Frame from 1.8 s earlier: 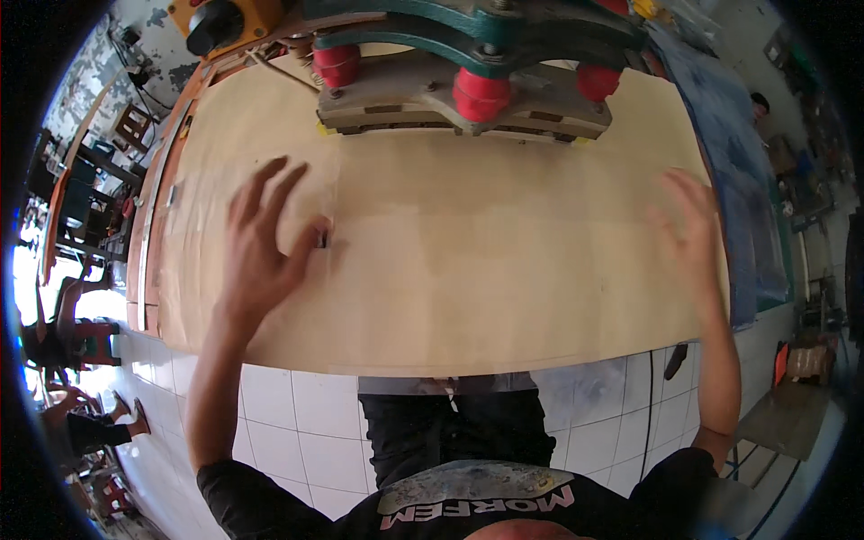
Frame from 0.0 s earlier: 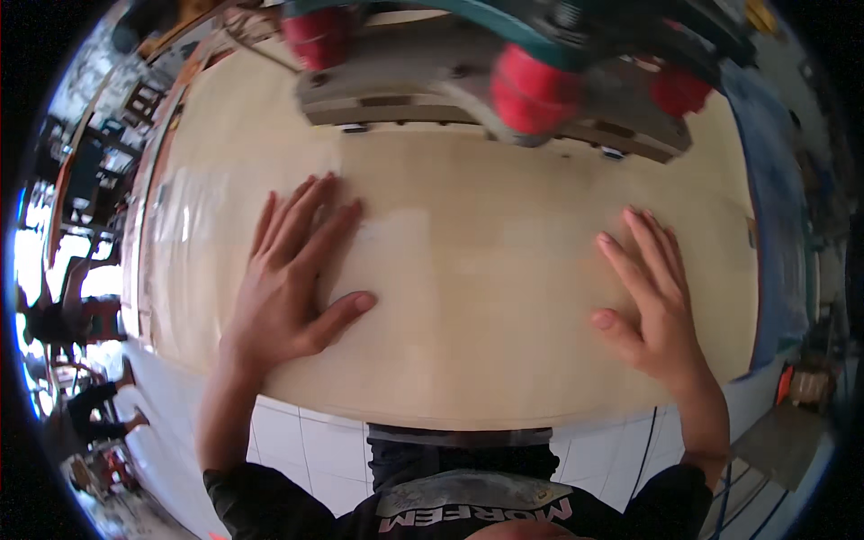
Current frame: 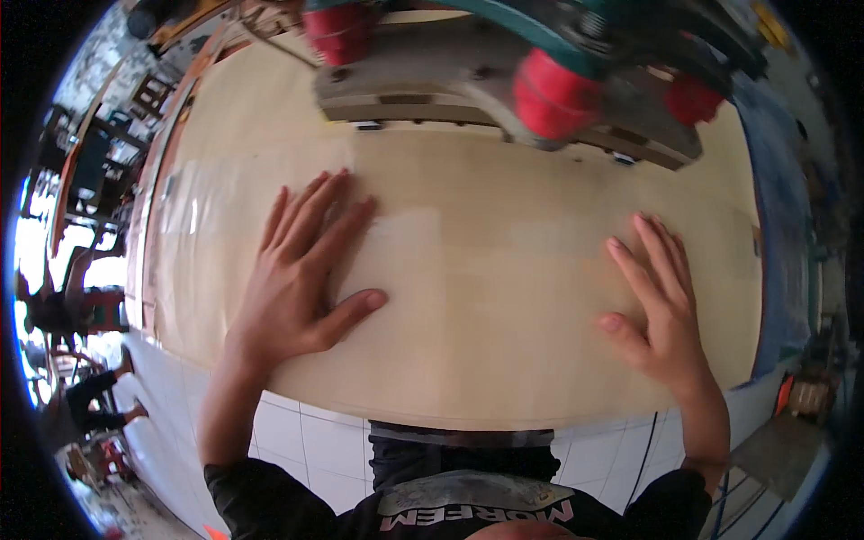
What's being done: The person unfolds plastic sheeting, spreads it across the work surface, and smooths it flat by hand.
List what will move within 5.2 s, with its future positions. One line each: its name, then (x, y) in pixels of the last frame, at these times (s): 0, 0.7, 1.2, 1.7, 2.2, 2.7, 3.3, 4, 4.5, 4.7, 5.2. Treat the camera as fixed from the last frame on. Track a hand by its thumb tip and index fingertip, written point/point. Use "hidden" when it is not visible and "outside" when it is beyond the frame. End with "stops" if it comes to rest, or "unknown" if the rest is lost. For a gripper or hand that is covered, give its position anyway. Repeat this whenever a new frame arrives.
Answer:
clear plastic sheet: (473, 283) (459, 274) (455, 278) (450, 283) (480, 288) (438, 291) (431, 272) (432, 266) (435, 275) (474, 281) (502, 286)

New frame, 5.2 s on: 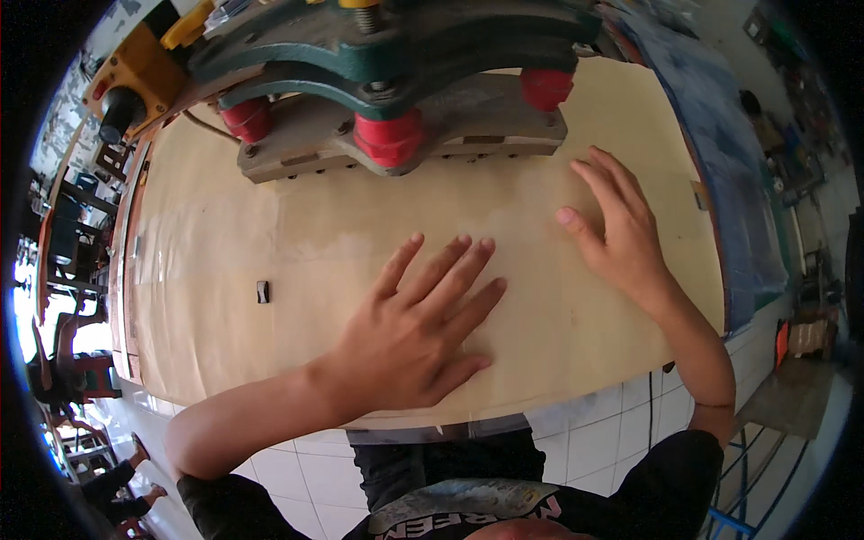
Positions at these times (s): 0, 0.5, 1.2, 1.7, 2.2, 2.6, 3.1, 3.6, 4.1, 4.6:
left hand: (477, 356)/(492, 283) (497, 349)/(505, 267) unknown
right hand: (566, 212)/(580, 171) (555, 225)/(562, 171) (556, 224)/(566, 170) unknown

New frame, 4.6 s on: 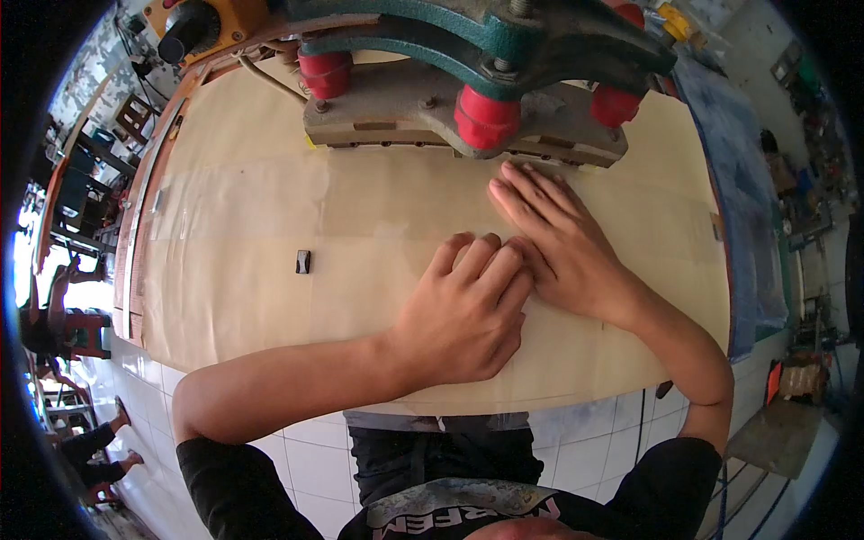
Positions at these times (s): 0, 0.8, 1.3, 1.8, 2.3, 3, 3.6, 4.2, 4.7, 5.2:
clear plastic sheet: (456, 277) (456, 278) (458, 277) (454, 279) (449, 313) (462, 307) (461, 309) (461, 308) (456, 309) (448, 308)
left hand: (510, 323)/(518, 276) (511, 324)/(521, 274) (512, 322)/(520, 274) (513, 319)/(521, 274) (391, 368)/(399, 328) (173, 272)/(182, 270) stops

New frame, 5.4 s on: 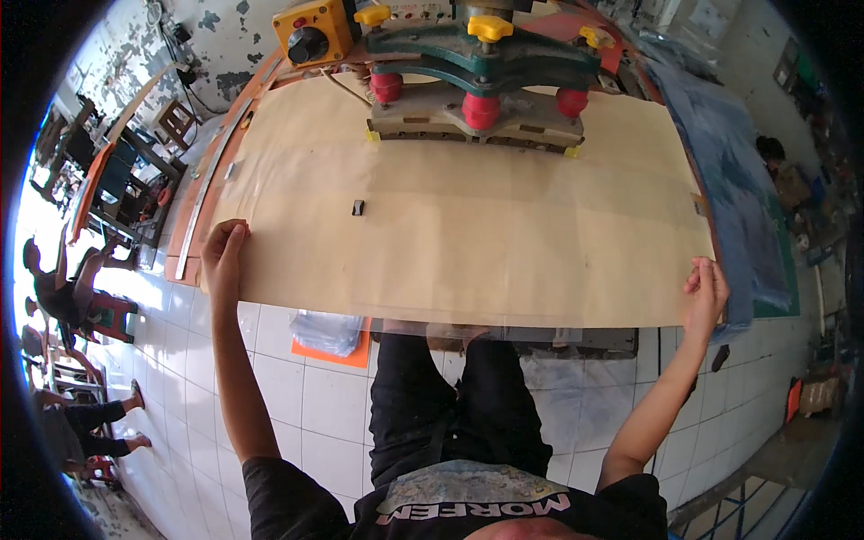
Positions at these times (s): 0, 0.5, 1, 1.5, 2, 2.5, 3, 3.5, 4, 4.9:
clear plastic sheet: (462, 234) (463, 234) (462, 235) (460, 236) (460, 236) (452, 236) (436, 248) (469, 236) (462, 238) (400, 285)
left hand: (239, 227)/(244, 226) (239, 227)/(246, 226) (240, 228)/(246, 227) (241, 227)/(247, 227) (240, 233)/(246, 232) (242, 233)/(247, 232) (243, 231)/(247, 229) (241, 231)/(245, 228) (245, 231)/(249, 230) (333, 179)/(314, 121)
right hand: (708, 258)/(693, 261) (707, 258)/(693, 261) (707, 259)/(694, 260) (701, 257)/(689, 260) (685, 216)/(700, 217) (630, 339)/(628, 341) (795, 361)/(803, 356) (617, 192)/(623, 156) (585, 193)/(602, 163) (669, 240)/(674, 231)

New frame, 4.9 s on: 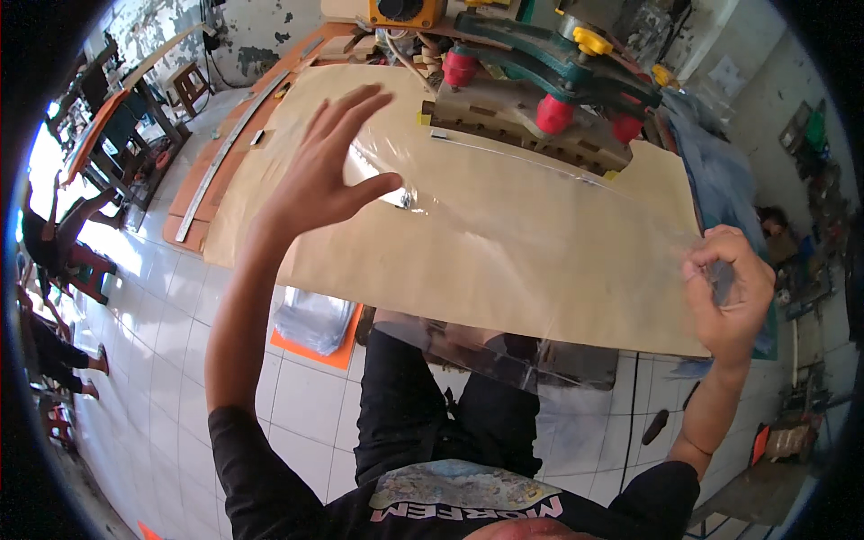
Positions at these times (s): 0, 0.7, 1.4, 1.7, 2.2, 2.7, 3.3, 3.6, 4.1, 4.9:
clear plastic sheet: (486, 277) (541, 270) (535, 278) (523, 275) (502, 302) (498, 300) (512, 291) (499, 244) (495, 235) (500, 234)
left hand: (391, 165)/(389, 101) (364, 139)/(345, 165) (354, 149)/(338, 169) (381, 160)/(374, 161) (405, 249)/(407, 236) (349, 311)/(386, 259) (266, 181)/(269, 178) (342, 143)/(328, 150) (387, 146)/(365, 150) (387, 137)/(362, 142)
right hand: (696, 269)/(704, 261) (705, 277)/(708, 246) (682, 260)/(680, 239) (686, 251)/(689, 234) (618, 280)/(618, 272) (638, 348)/(626, 303) (732, 274)/(726, 270) (679, 240)/(677, 241) (664, 227)/(666, 228) (671, 225)/(673, 222)

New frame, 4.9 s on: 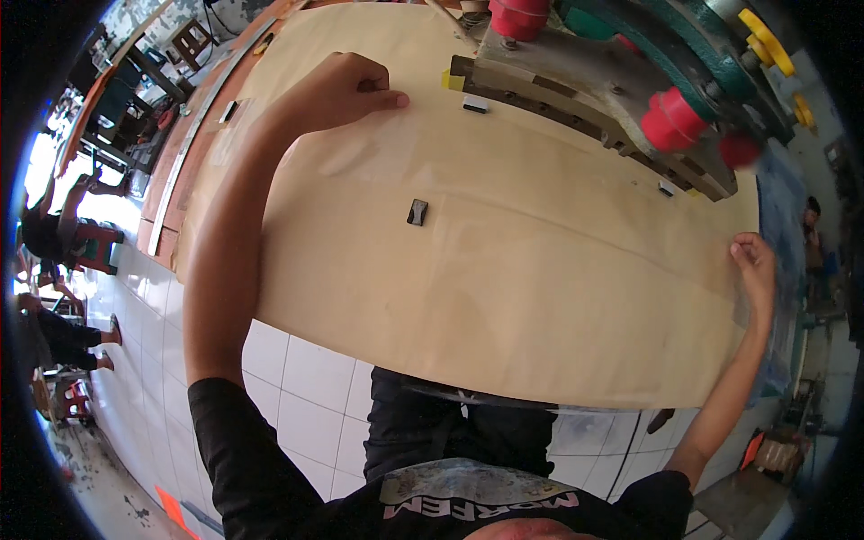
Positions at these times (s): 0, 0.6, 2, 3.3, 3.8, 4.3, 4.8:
clear plastic sheet: (547, 236) (543, 239) (525, 229) (533, 232) (542, 232) (551, 238) (553, 239)
left hand: (402, 100)/(368, 105) (395, 98)/(355, 97) (445, 124)/(413, 68) (438, 120)/(412, 67) (448, 127)/(423, 71) (434, 126)/(415, 74) (431, 126)/(410, 74)
right hand: (733, 246)/(735, 242) (733, 254)/(735, 250) (469, 294)/(449, 215) (467, 290)/(445, 212) (467, 290)/(449, 208) (620, 267)/(626, 208) (648, 271)/(658, 220)

